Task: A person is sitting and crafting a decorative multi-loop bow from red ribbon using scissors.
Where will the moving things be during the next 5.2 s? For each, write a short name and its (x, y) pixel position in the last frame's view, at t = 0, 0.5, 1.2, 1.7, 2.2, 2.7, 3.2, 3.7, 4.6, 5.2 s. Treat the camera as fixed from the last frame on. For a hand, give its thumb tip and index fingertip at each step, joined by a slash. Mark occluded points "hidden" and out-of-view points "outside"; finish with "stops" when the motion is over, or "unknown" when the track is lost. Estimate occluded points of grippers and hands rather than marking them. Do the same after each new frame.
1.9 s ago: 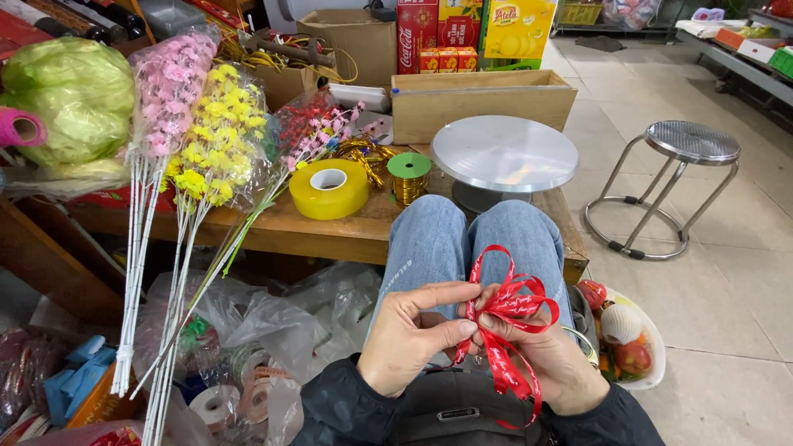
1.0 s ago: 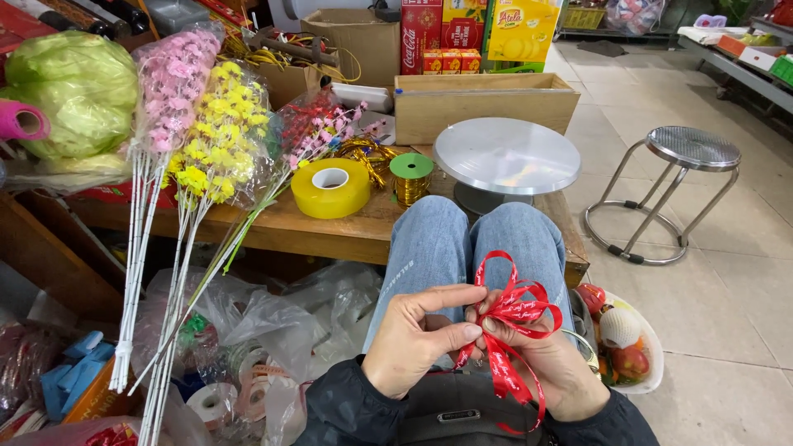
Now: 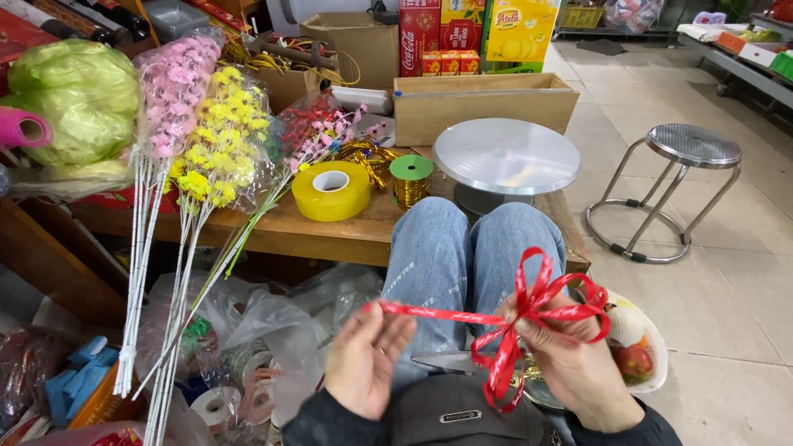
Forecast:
red ribbon bow: (535, 320) (544, 329) (539, 322) (539, 318) (497, 336) (492, 337) (482, 322) (478, 316) (395, 263) (425, 259)
gold-handled scissors: (502, 368) (502, 368) (502, 368) (502, 368) (502, 368) (502, 368) (502, 368) (502, 368) (505, 366) (514, 334)
left hand: (377, 305)/(385, 302) (405, 257)/(405, 257) (419, 283)/(413, 272) (447, 323)/(449, 297) (460, 346)/(467, 305) (466, 346)/(473, 300) (457, 326)/(449, 304) (468, 320)/(460, 318) (384, 264)/(383, 258) (417, 257)/(412, 251)
right hand: (516, 321)/(512, 306) (525, 321)/(530, 313) (512, 316)/(521, 308) (517, 315)/(523, 307) (475, 333)/(472, 321) (472, 332)/(467, 320) (469, 318)/(479, 303) (466, 315)/(484, 280) (540, 384)/(529, 347) (525, 391)/(533, 335)

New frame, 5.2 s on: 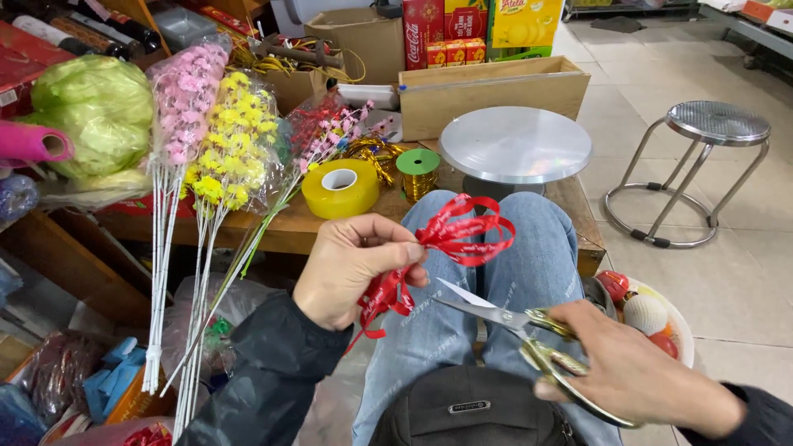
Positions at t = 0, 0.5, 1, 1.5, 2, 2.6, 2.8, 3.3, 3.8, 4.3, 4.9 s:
red ribbon bow: (428, 254) (500, 331) (470, 300) (414, 244) (429, 266) (417, 260) (422, 252) (427, 262) (435, 273) (477, 285) (483, 299)
gold-handled scissors: (520, 327) (498, 283) (562, 270) (492, 327) (426, 328) (578, 344) stops
left hand: (419, 252)/(414, 246) (469, 336)/(467, 336) (454, 302)/(451, 302) (402, 240)/(401, 232) (415, 265)/(412, 258) (407, 258)/(408, 264) (413, 256)/(411, 261) (420, 256)/(424, 257) (431, 270)/(426, 270) (467, 294)/(463, 287) (468, 309)/(466, 303)
right hand: (537, 384)/(546, 328) (499, 329)/(519, 299) (578, 309)/(603, 284) (504, 381)/(521, 311) (450, 363)/(469, 317) (526, 335)/(519, 317) (458, 321)/(463, 305) (471, 298)/(469, 287) (495, 310)/(493, 313) (481, 296)/(486, 294) (477, 312)/(492, 305)

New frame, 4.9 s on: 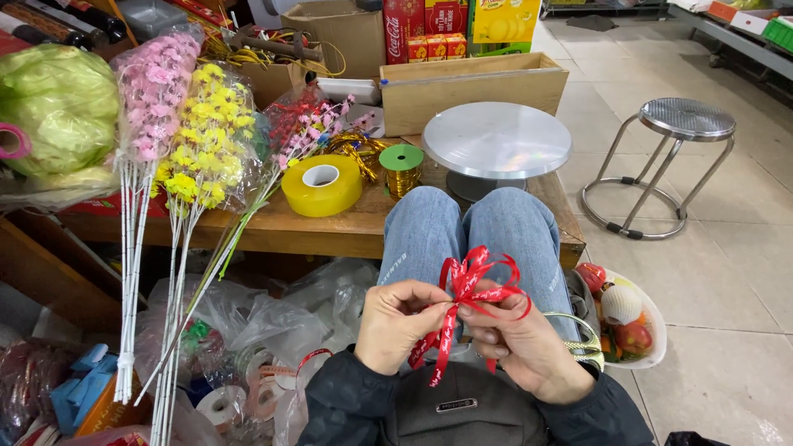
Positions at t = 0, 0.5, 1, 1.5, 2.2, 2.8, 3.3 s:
red ribbon bow: (466, 297) (471, 301) (470, 318) (459, 328) (454, 333) (433, 339) (447, 362)
left hand: (452, 307)/(450, 302) (464, 310)/(460, 294) (449, 291)/(448, 297) (441, 287)/(444, 293) (455, 305)/(451, 305) (443, 321)/(437, 315) (459, 339)/(456, 339)
right hand: (461, 310)/(475, 303) (473, 300)/(471, 295) (466, 310)/(468, 303) (464, 301)/(455, 286) (465, 302)/(456, 294) (494, 315)/(490, 304) (491, 330)/(475, 335)

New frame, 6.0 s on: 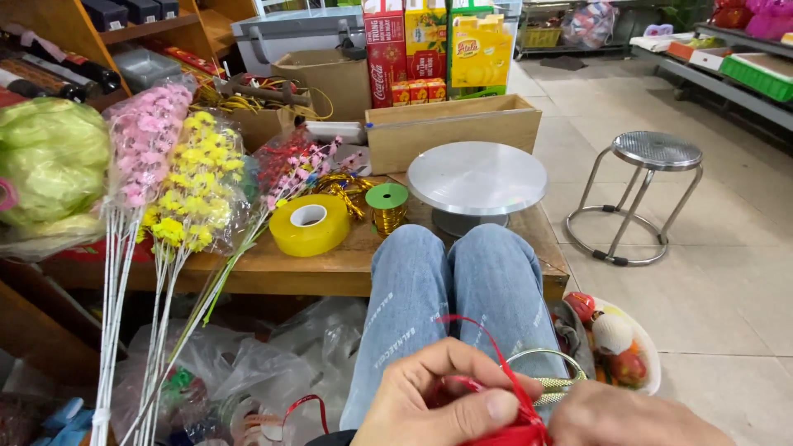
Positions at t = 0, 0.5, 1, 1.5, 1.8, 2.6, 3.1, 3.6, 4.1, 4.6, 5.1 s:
red ribbon bow: (508, 424) (495, 430) outside (496, 431) (484, 425) (452, 355) (457, 349) (456, 340) (451, 339) (460, 347) (467, 341)
left hand: (515, 405)/(503, 390) (468, 384)/(470, 390) (462, 412)/(454, 430) (453, 359)/(463, 367) (485, 403)/(465, 373) (471, 352)/(470, 343) (456, 331)/(462, 327) (448, 323)/(453, 320) (444, 327)/(447, 318) (456, 342)/(436, 333) (414, 308)/(430, 318)
right hand: (611, 429)/(592, 437) (560, 371)/(543, 389) (546, 408)/(539, 442) (559, 373)/(545, 404) (541, 363)/(525, 396) (489, 363)/(495, 355) (496, 332)/(503, 335) (474, 338)/(476, 316) (477, 346)/(463, 324) (474, 336)/(465, 336) (481, 322)/(479, 332)

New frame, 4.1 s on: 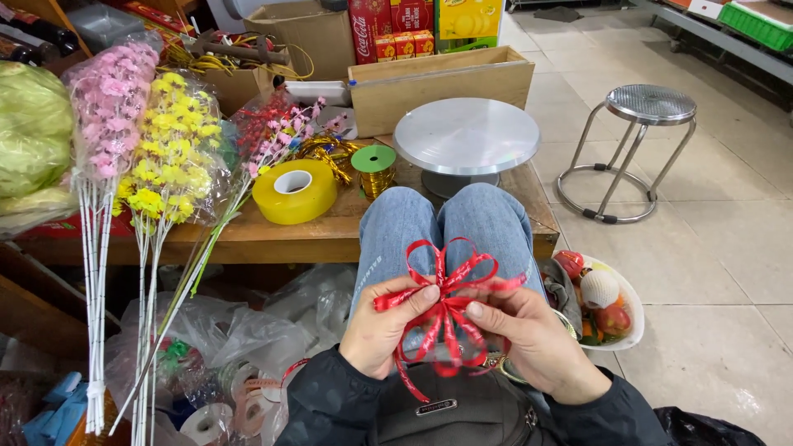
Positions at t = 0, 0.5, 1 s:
red ribbon bow: (444, 304) (453, 311) (460, 304)
left hand: (436, 291)/(438, 283) (448, 307)/(428, 298) (404, 274)/(421, 284)
right hand: (470, 309)/(455, 288) (466, 300)/(458, 300) (474, 285)/(471, 295)

